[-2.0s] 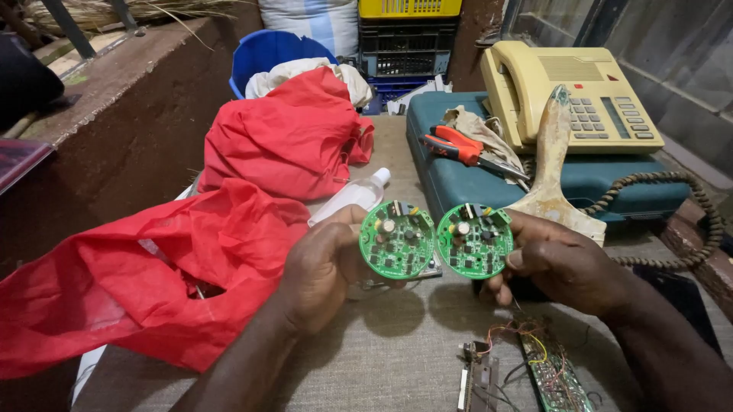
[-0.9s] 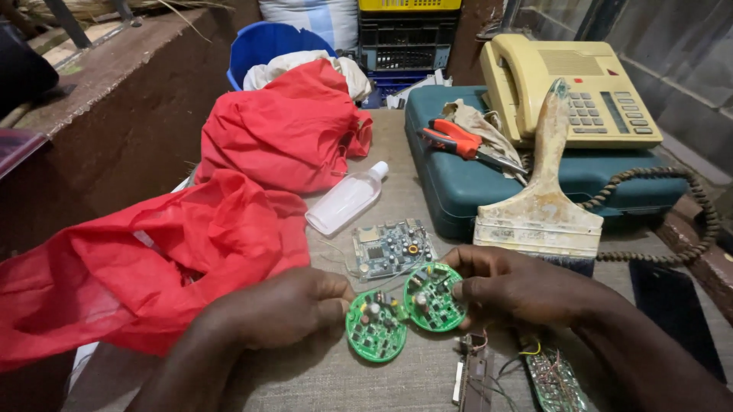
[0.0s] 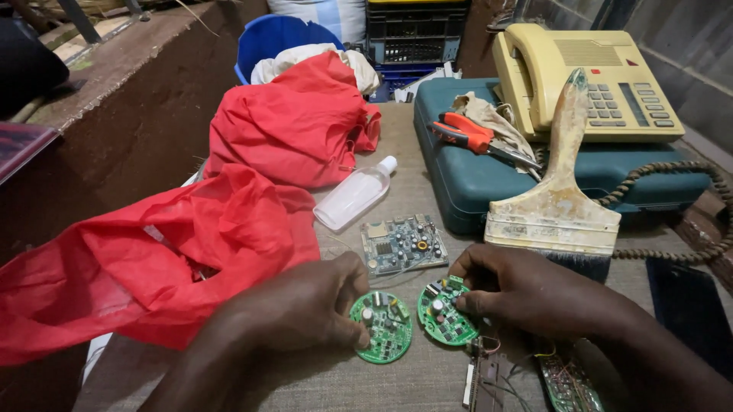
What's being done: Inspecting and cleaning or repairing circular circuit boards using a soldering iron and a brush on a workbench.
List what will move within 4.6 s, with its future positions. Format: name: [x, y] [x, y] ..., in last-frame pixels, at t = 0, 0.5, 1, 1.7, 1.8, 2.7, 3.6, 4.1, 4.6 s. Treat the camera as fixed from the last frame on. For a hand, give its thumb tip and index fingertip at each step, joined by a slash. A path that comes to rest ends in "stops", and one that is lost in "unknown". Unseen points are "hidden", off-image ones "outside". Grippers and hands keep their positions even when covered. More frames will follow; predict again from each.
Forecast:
brown rectangular board with white connector and wires: [487, 382] [487, 382] [484, 396] [539, 388] [537, 396] stops
left hand: [363, 344]/[362, 304] [362, 349]/[366, 297] [364, 351]/[363, 305] [359, 347]/[367, 305] [363, 348]/[365, 301] [359, 361]/[365, 297] [376, 351]/[371, 286] [385, 300]/[363, 307] [366, 287]/[370, 293]
right hand: [460, 304]/[456, 292] [468, 323]/[458, 298] [476, 369]/[480, 336] [463, 304]/[452, 248] [447, 320]/[439, 251] [459, 354]/[435, 273] [454, 347]/[436, 268] [459, 344]/[440, 275] [461, 342]/[438, 265]

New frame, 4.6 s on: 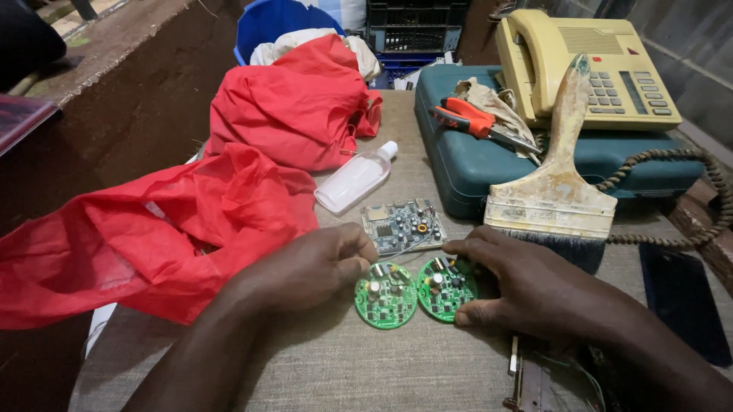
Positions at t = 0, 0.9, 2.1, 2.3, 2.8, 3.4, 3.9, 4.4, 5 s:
left hand: [368, 265]/[372, 271] [364, 256]/[385, 269] [375, 283]/[389, 269] [375, 284]/[389, 268] [374, 287]/[390, 270] [376, 286]/[389, 266] [375, 286]/[389, 267] [379, 287]/[394, 268] [374, 282]/[389, 268]
right hand: [458, 321]/[438, 247] [463, 322]/[437, 251] [466, 318]/[440, 253] [465, 317]/[440, 253] [467, 316]/[442, 254] [464, 315]/[440, 252] [465, 292]/[441, 249] [490, 230]/[474, 223] [467, 269]/[452, 249]

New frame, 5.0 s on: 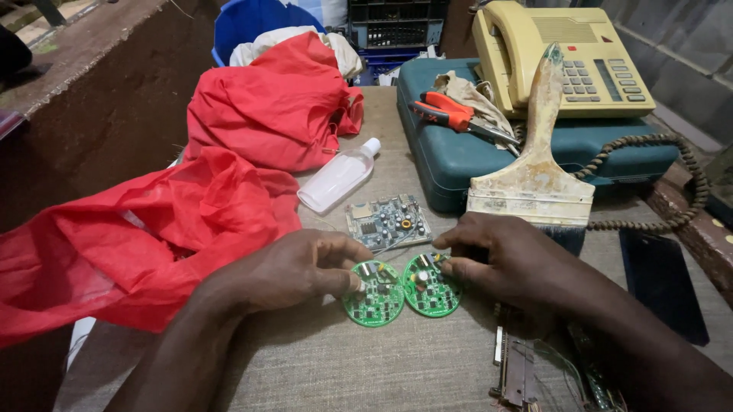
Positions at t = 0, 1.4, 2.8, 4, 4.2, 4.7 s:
round green circuit board: [432, 285] [431, 285] [432, 286] [431, 256] stops
left hand: [357, 280]/[372, 265] [357, 284]/[371, 265] [359, 258]/[374, 271] [394, 264]/[401, 264] [393, 257]/[395, 260] [403, 265]/[402, 258]
right hand: [449, 261]/[433, 243] [449, 284]/[432, 246] [460, 275]/[439, 258] [463, 247]/[456, 230] stops

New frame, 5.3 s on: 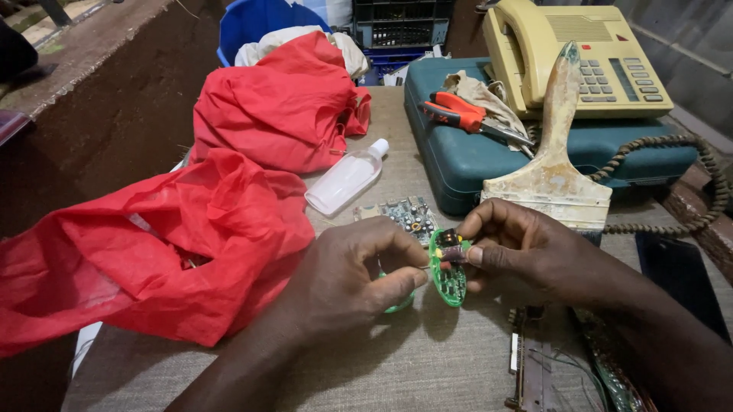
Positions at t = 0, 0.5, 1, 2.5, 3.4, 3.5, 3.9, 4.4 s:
round green circuit board: [393, 295] [393, 295] [380, 288] [383, 295] [384, 289] [385, 287] [386, 297] [387, 299]
round green circuit board: [449, 268] [452, 265] [444, 281] [448, 286] stops
left hand: [423, 275]/[423, 266] [381, 239]/[390, 232] [362, 264]/[369, 291] [347, 280]/[363, 261] [350, 270]/[366, 266] [349, 273]/[369, 268] [356, 278]/[375, 258] [369, 280]/[378, 282]
right hand: [468, 254]/[463, 242] [472, 253]/[469, 240] [470, 268]/[465, 258] [473, 272]/[464, 262] [471, 272]/[466, 261] [468, 271]/[465, 259] [470, 271]/[465, 261] [472, 276]/[465, 267]

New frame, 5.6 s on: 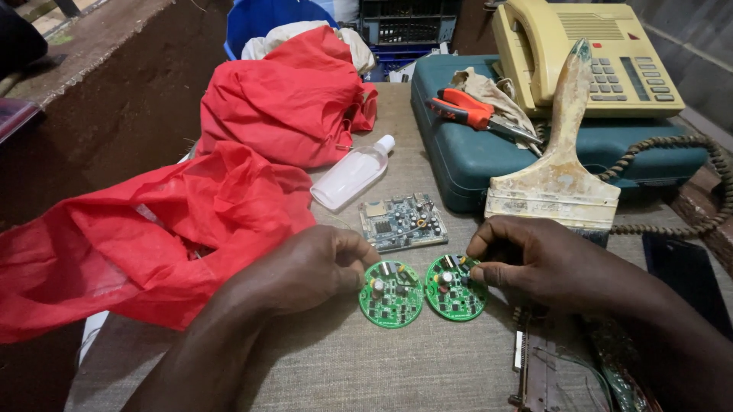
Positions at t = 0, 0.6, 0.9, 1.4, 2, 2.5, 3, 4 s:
left hand: [362, 271]/[382, 280] [365, 273]/[381, 280] [369, 275]/[380, 281] [369, 275]/[381, 283] [374, 274]/[385, 282] stops
right hand: [475, 277]/[472, 265] [473, 289]/[462, 286] [474, 303]/[458, 284] [477, 304]/[462, 285] [472, 303]/[462, 257] [477, 288]/[439, 248] [458, 281]/[449, 261] [466, 268]/[443, 252]

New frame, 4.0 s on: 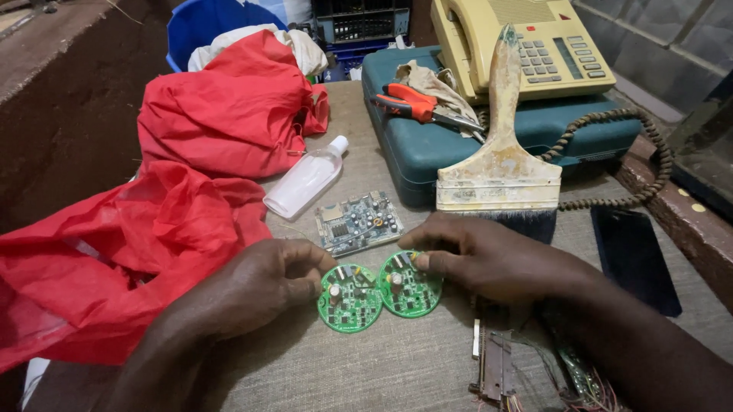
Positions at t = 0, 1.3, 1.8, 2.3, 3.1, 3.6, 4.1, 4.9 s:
round green circuit board: [410, 284] [417, 282] [416, 282] [416, 283] [398, 290] [393, 292] [391, 294] [392, 284]
left hand: [329, 284]/[338, 285] [333, 283]/[336, 286] [332, 282]/[338, 286] [332, 282]/[336, 286] [361, 257]/[374, 264] [379, 262]/[367, 267] [381, 257]/[370, 267] [374, 261]/[380, 253]
right hand: [415, 263]/[395, 249] [432, 252]/[407, 235] [431, 252]/[407, 235] [429, 255]/[406, 238] [414, 271]/[396, 251] [410, 273]/[393, 254] [406, 269]/[391, 252] [410, 257]/[405, 248]

